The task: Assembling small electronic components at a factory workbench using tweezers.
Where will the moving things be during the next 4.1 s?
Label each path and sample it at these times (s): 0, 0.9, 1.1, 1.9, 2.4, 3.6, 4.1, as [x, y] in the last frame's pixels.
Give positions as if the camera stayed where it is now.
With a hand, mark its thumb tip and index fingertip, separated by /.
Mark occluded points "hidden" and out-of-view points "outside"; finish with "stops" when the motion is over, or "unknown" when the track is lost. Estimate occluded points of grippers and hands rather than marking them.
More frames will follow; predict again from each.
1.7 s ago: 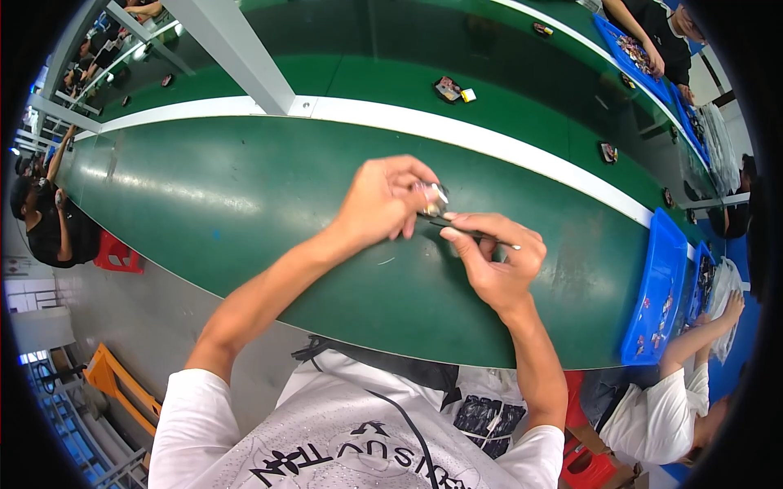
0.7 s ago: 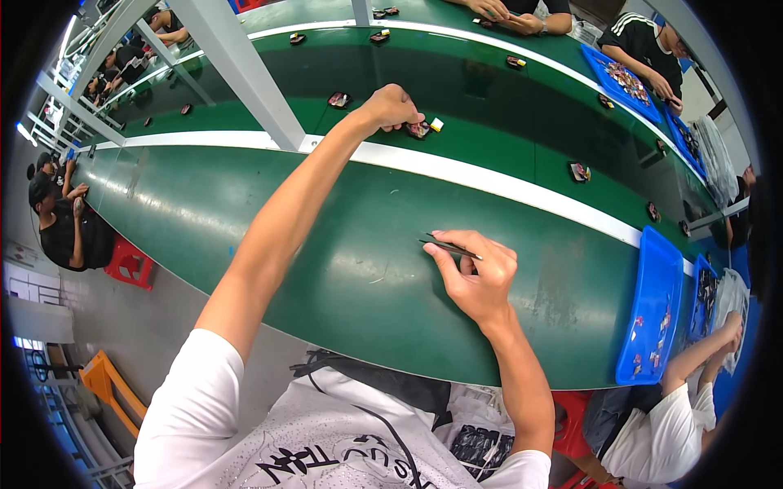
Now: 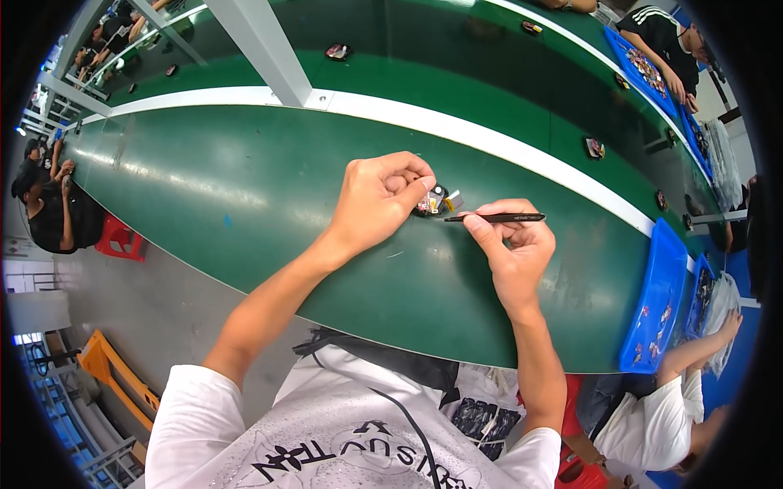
black tweezers: [495, 218] [490, 216] [488, 214] [494, 213] [502, 222] [495, 229] [488, 238]
left hand: [425, 182]/[426, 182] [433, 187]/[435, 182] [435, 188]/[436, 183] [435, 184]/[444, 181] [441, 186]/[455, 190] stops
right hand: [470, 218]/[483, 210] [470, 215]/[479, 207] [471, 215]/[479, 206] [476, 213]/[483, 206] [477, 222]/[489, 213] [468, 225]/[481, 220] [462, 229]/[475, 224]

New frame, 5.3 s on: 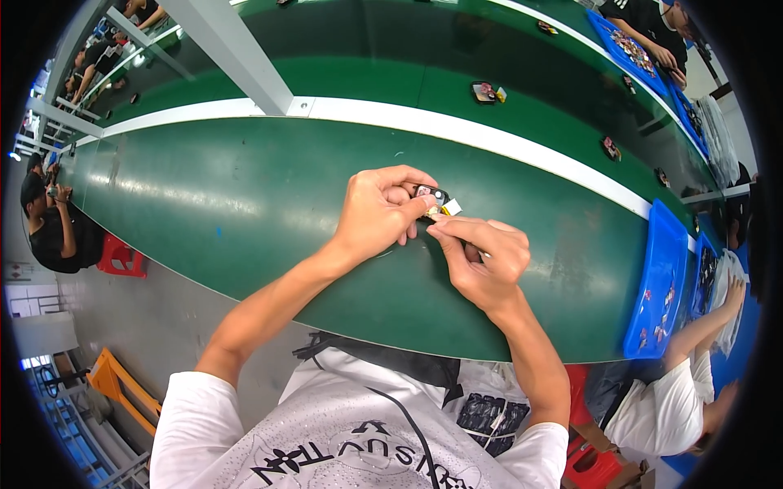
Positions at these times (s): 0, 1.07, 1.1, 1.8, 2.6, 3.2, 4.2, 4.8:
black tweezers: [462, 241] [466, 215] [464, 214] [465, 212] [489, 207] [485, 208] [488, 204] [498, 203]
small black electronic module with battery: [433, 203] hidden hidden [318, 54] stops
small black electronic module with battery: [486, 93] [486, 93] [486, 93] [453, 99] [420, 197] [427, 198] [434, 200] [446, 194]
left hand: [428, 199]/[433, 187] [362, 43]/[353, 34] [378, 45]/[372, 37] [434, 82]/[423, 83] [426, 186]/[428, 183] [427, 188]/[428, 183] [431, 191]/[433, 185] [436, 186]/[446, 184]
right hand: [444, 227]/[443, 228] [449, 209]/[462, 207] [449, 210]/[461, 208] [448, 210]/[458, 206] [467, 207]/[478, 200] [461, 209]/[472, 202] [467, 207]/[474, 198] [475, 207]/[484, 197]

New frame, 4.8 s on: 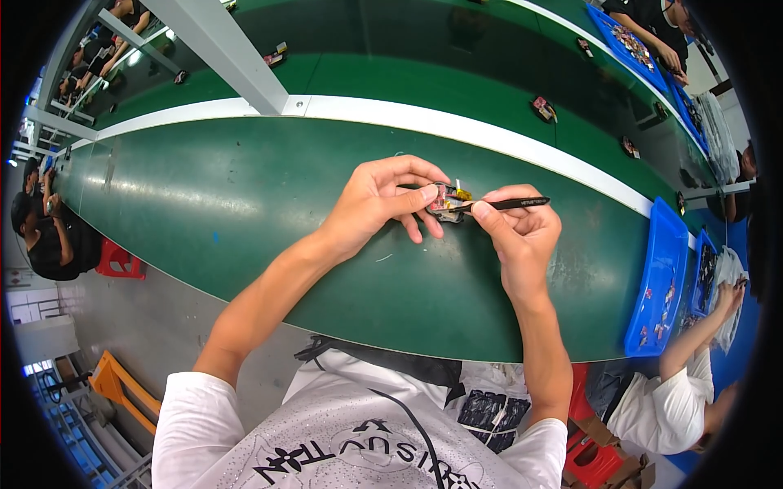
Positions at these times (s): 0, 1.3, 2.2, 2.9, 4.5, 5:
black tweezers: [499, 204] [494, 224] [483, 233] [476, 248] [467, 215] [472, 209]
small black electronic module with battery: [448, 203] [445, 200] [435, 205] [438, 209] hidden [324, 55]
small black electronic module with battery: [543, 109] [543, 109] [543, 109] [543, 109] [543, 109] [452, 89]
left hand: [436, 187]/[446, 184] [433, 185]/[444, 178] [430, 181]/[436, 184] [440, 204]/[438, 194] [414, 47]/[399, 45] [435, 70]/[424, 75]
right hand: [476, 208]/[485, 198] [464, 216]/[476, 212] [454, 226]/[467, 219] [445, 235]/[455, 234] [447, 212]/[460, 206] [449, 210]/[463, 202]

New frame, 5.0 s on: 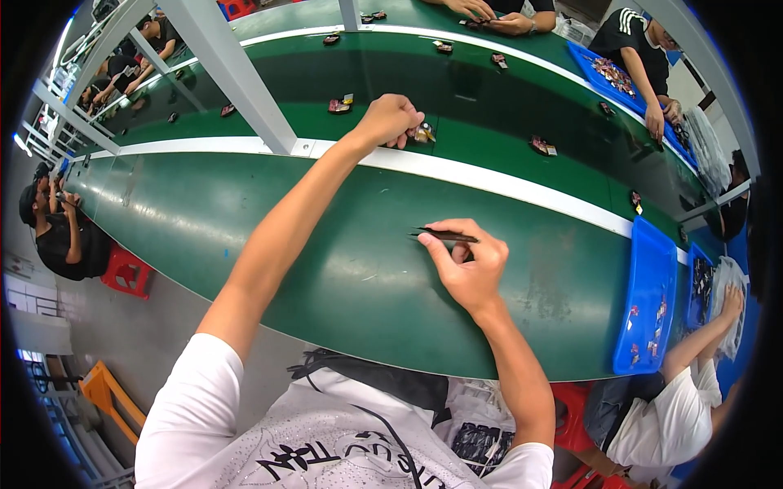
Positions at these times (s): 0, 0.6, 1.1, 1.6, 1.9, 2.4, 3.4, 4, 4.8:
black tweezers: [447, 235] [465, 223] [462, 227] [462, 227] [465, 226] [464, 227] [470, 237] [466, 243] [463, 244]
small black electronic module with battery: [420, 132] [397, 203] [403, 204] [406, 208] [408, 209] [409, 209] [414, 214] stops
left hand: [422, 119]/[412, 124] [413, 207]/[420, 202] [414, 212]/[421, 203] [416, 217]/[423, 205] [416, 219]/[423, 206] stops
right hand: [427, 237]/[438, 229] [451, 223]/[459, 217] [446, 230]/[456, 223] [445, 229]/[453, 222] [450, 227]/[455, 222] [447, 228]/[453, 221] [445, 235]/[455, 230] [441, 238]/[452, 234] [439, 239]/[450, 235]

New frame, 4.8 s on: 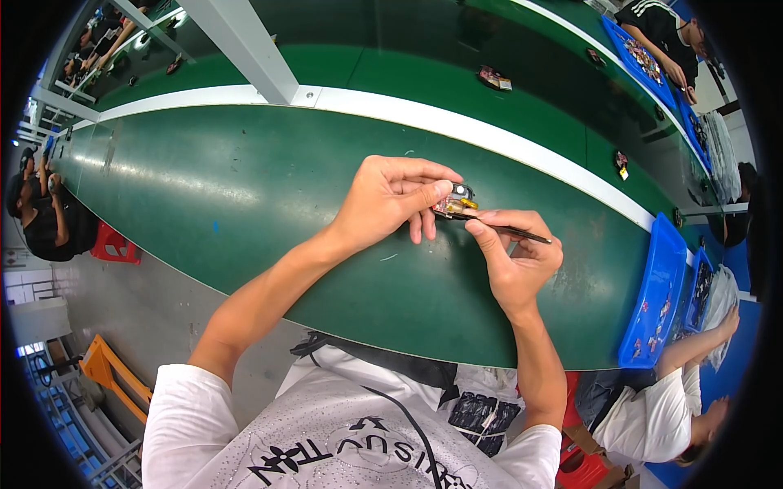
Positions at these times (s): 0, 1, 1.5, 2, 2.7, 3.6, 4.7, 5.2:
black tweezers: [500, 227] [495, 227] [489, 231] [484, 233] [477, 222] [497, 211] [522, 215] [523, 225]
small black electronic module with battery: [455, 200] [452, 202] [450, 204] [453, 203] [447, 190] [340, 40] stops
small black electronic module with battery: [494, 78] [494, 78] [494, 78] [494, 78] [494, 78] [416, 58] [471, 196] [482, 207]
left hand: [447, 186]/[458, 182] [447, 188]/[454, 181] [445, 189]/[452, 184] [440, 204]/[447, 189] [435, 171]/[441, 166] [408, 45]/[401, 46] [460, 185]/[461, 182] [470, 197]/[471, 189]
right hand: [473, 219]/[487, 216] [469, 219]/[483, 213] [464, 222]/[477, 219] [454, 224]/[466, 222] [459, 214]/[472, 211] [478, 206]/[490, 203] [508, 215]/[521, 207] [502, 221]/[516, 216]

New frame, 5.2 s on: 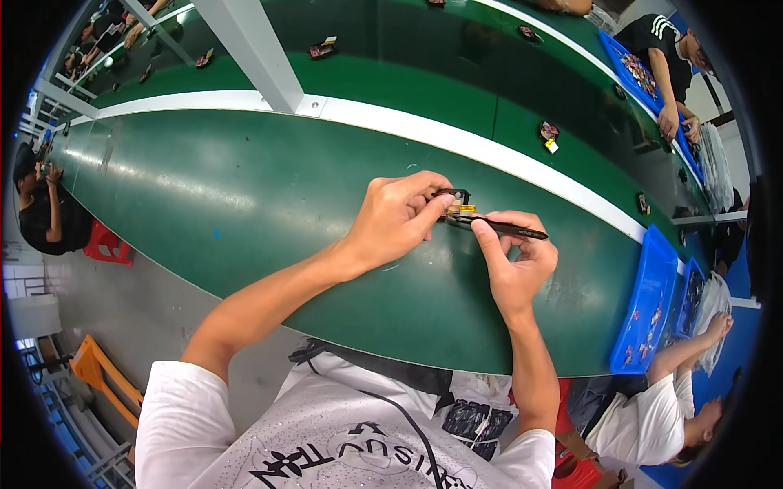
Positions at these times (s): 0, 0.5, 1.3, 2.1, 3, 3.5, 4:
black tweezers: [499, 226] [510, 225] [533, 241] [549, 243] [558, 260] [566, 263] [569, 267]
small black electronic module with battery: [455, 207] [476, 217] [500, 230] [522, 232] [535, 236] [542, 239] [543, 241]
left hand: [447, 200]/[449, 192] [465, 209]/[470, 199] [488, 205]/[495, 210] [509, 213]/[514, 212] [523, 221]/[523, 215] [530, 229]/[531, 221] [536, 236]/[535, 225]
right hand: [479, 223]/[492, 218] [496, 223]/[504, 219] [511, 236]/[522, 231] [529, 241]/[538, 239] [539, 251]/[549, 249] [545, 254]/[556, 253] [549, 259]/[559, 258]

